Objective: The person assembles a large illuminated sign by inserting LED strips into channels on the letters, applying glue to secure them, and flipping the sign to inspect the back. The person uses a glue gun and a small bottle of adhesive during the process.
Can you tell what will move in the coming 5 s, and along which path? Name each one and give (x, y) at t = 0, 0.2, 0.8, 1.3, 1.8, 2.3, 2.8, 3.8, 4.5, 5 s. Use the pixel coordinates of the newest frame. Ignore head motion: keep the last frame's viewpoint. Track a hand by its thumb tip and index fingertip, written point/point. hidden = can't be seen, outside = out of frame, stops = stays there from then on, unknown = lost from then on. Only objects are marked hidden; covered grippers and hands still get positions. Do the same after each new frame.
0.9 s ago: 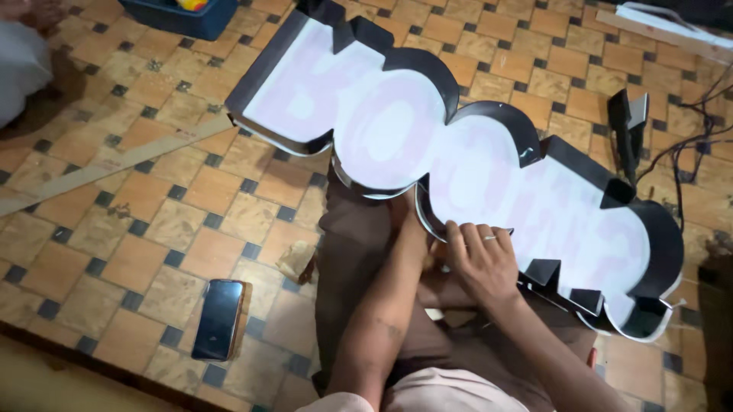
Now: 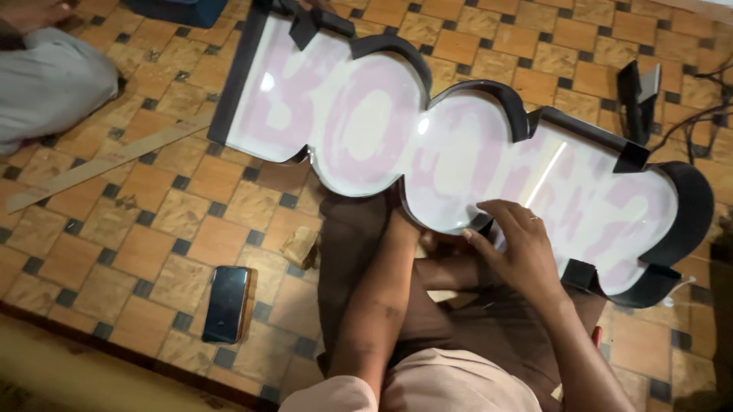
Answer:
large black and white letter sign: (460, 160) (459, 162) (458, 164) (456, 170) (443, 168) (428, 163) (447, 144) (468, 184) (469, 138) (484, 122)
right hand: (468, 232)/(482, 204) (465, 243)/(479, 213) (471, 109)/(485, 95) (493, 111)/(492, 89) (560, 135)/(573, 119) (722, 186)/(684, 196) (644, 326)/(625, 290) (553, 204)/(555, 193) (553, 122)/(560, 116) (564, 166)/(572, 149)

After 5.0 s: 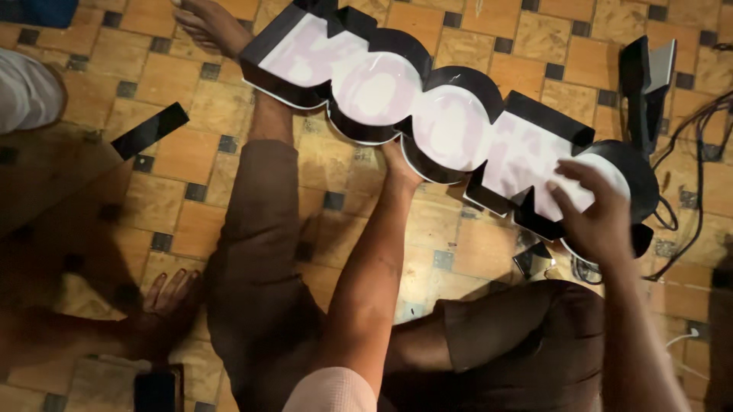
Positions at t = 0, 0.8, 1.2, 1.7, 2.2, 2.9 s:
large black and white letter sign: (452, 126) (461, 152) stops
left hand: (386, 111)/(423, 96) (381, 189)/(386, 183) (323, 319)/(324, 307) (436, 359)/(435, 347) (421, 322)/(430, 312) (426, 282)/(423, 270)
right hand: (551, 186)/(561, 163) (532, 211)/(537, 201) (547, 292)/(545, 287) (445, 320)/(435, 319) (482, 314)/(451, 300) (476, 219)/(496, 206)

